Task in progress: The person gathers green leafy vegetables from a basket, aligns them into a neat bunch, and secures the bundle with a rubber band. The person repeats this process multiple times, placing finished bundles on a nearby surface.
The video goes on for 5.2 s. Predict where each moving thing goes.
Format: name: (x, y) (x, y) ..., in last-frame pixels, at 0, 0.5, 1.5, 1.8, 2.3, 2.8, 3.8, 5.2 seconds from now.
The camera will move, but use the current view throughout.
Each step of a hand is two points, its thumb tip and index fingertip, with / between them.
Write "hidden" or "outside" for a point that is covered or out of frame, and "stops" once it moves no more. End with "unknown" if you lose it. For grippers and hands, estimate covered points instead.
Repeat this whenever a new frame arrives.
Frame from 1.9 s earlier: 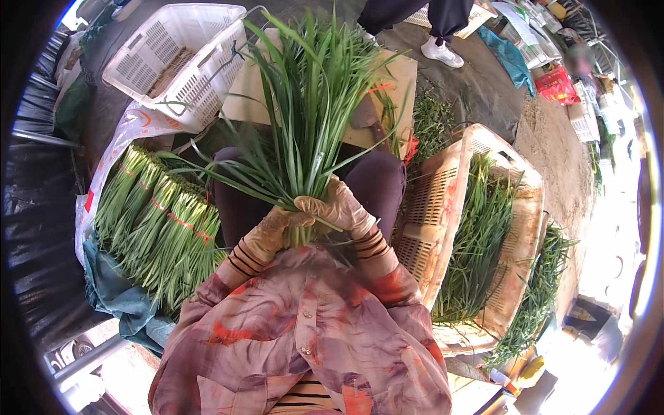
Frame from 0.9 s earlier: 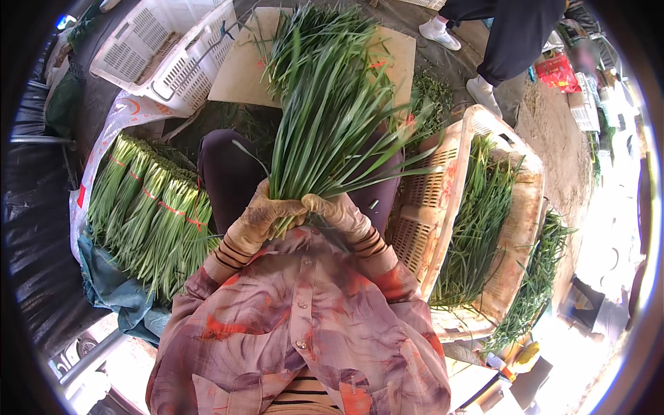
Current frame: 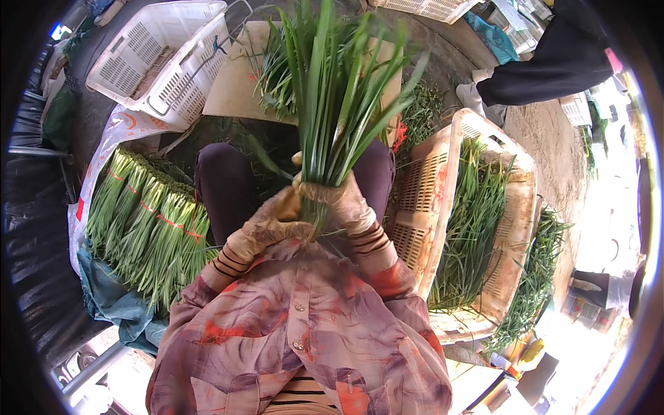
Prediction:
bunch of garlic chives: (330, 119) (195, 130) (194, 147) (206, 152) (220, 143) (223, 143) (171, 161) (148, 192)
left hand: (310, 230)/(305, 187) (226, 134)/(236, 124) (196, 153)/(211, 138) (210, 154)/(222, 144) (227, 142)/(242, 133) (234, 140)/(249, 131) (164, 169)/(174, 148) (150, 224)/(155, 216)
right hand: (302, 188)/(300, 162) (317, 228)/(314, 221) (299, 210)/(292, 185) (305, 205)/(301, 199) (299, 214)/(291, 193) (311, 212)/(303, 191) (372, 227)/(369, 217) (269, 243)/(260, 226)

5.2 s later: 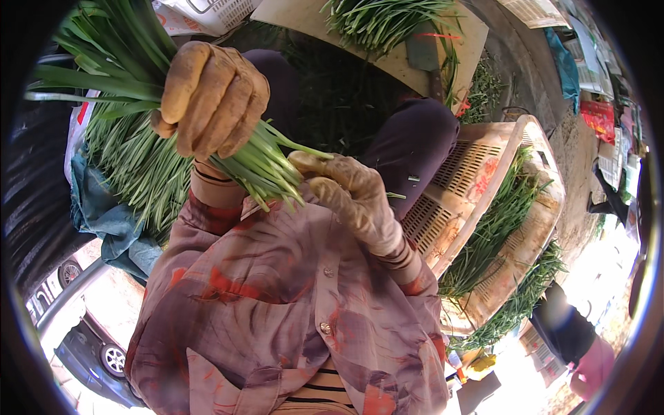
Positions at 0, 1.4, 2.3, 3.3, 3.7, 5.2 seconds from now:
bunch of garlic chives: (161, 88) (128, 150) (170, 133) (282, 39) (271, 39) (321, 40)
left hand: (154, 138)/(164, 126) (128, 172)/(147, 196) (153, 160)/(173, 185) (291, 19)/(307, 21) (261, 11)/(274, 13) (339, 48)/(343, 43)
right hand: (312, 188)/(302, 163) (341, 190)/(333, 187) (298, 195)/(290, 184) (339, 135)/(341, 97) (345, 162)/(339, 153) (314, 119)/(336, 82)

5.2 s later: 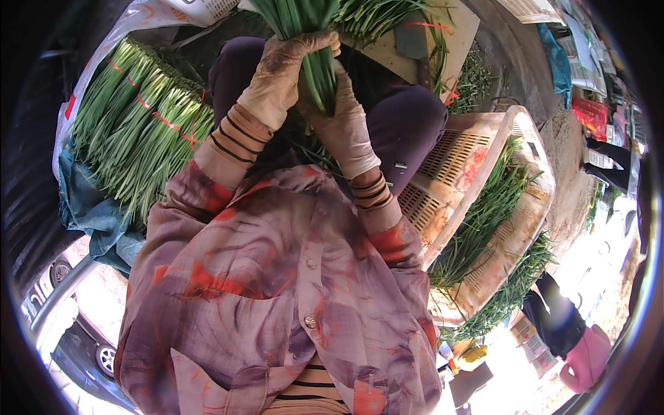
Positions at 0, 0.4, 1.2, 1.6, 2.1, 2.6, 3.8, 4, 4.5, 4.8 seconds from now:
bunch of garlic chives: (306, 26) (328, 54) (314, 49) (309, 52) (305, 55) (303, 57) (308, 59) (304, 57) (312, 59) (295, 53)
left hand: (325, 33)/(329, 29) (318, 80)/(333, 90) (318, 70)/(338, 65) (304, 63)/(342, 65) (296, 70)/(345, 73) (300, 73)/(330, 71) (315, 81)/(341, 70) (317, 82)/(332, 80) (328, 93)/(343, 79) (317, 81)/(328, 74)
right hand: (298, 105)/(321, 68) (338, 96)/(313, 99) (337, 111)/(353, 90) (321, 128)/(335, 120) (326, 127)/(328, 124) (320, 129)/(326, 121) (339, 123)/(343, 121) (350, 117)/(351, 119) (331, 116)/(339, 102) (438, 190)/(417, 197)

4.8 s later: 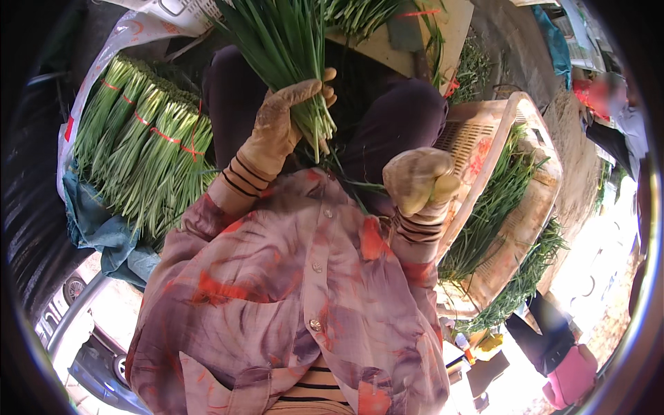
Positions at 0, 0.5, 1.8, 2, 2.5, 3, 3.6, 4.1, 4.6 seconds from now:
bunch of garlic chives: (288, 57) (299, 31) (358, 73) (340, 76) (310, 69) (311, 71) (314, 99) (313, 93) (299, 67)
left hand: (313, 84)/(324, 76) (331, 101)/(328, 88) (303, 173)/(318, 143) (287, 174)/(299, 145) (259, 177)/(282, 143) (264, 178)/(284, 147) (247, 197)/(270, 159) (250, 203)/(272, 170) (277, 155)/(291, 134)
right hand: (441, 191)/(420, 200) (299, 156)/(312, 144) (357, 123)/(345, 111) (408, 115)/(389, 95) (454, 108)/(484, 83) (357, 95)/(368, 77) (473, 160)/(492, 145) (407, 83)/(422, 70) (426, 170)/(416, 155)

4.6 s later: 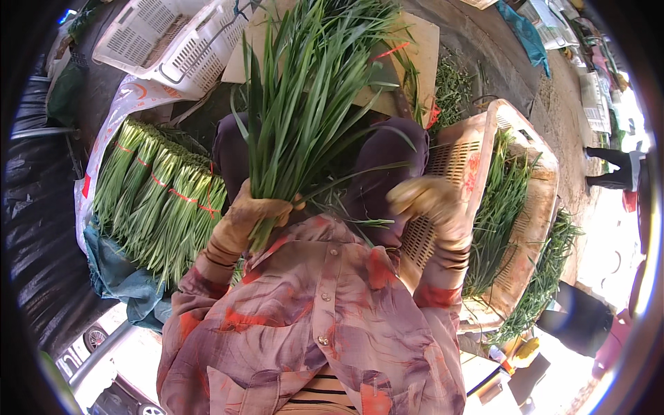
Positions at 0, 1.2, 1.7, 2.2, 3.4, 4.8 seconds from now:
bunch of garlic chives: (290, 130) (303, 122) (381, 126) (360, 128) (347, 207) (329, 176)
left hand: (284, 208)/(294, 188) (308, 190)/(319, 169) (319, 186)/(312, 134) (328, 209)/(323, 150) (251, 207)/(274, 187) (248, 201)/(263, 164)
right hand: (413, 198)/(403, 187) (325, 199)/(322, 196) (305, 191)/(309, 159) (319, 191)/(318, 171) (466, 176)/(467, 167) (411, 166)/(416, 157)

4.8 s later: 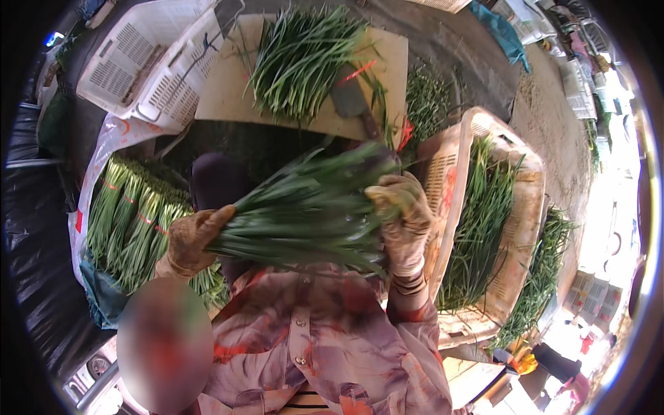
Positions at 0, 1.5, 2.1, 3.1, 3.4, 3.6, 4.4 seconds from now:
bunch of garlic chives: (296, 213) (304, 57) (318, 51) (324, 44) stops
left hand: (223, 240)/(231, 208) (290, 69)/(268, 57) (302, 90)/(284, 55) (303, 79)/(289, 40) (297, 76)/(281, 38) stops
right hand: (374, 198)/(378, 189) (307, 89)/(316, 85) (326, 93)/(333, 83) (415, 279)/(447, 271) (419, 277)/(444, 272) (410, 277)/(418, 271) (406, 275)/(408, 275)

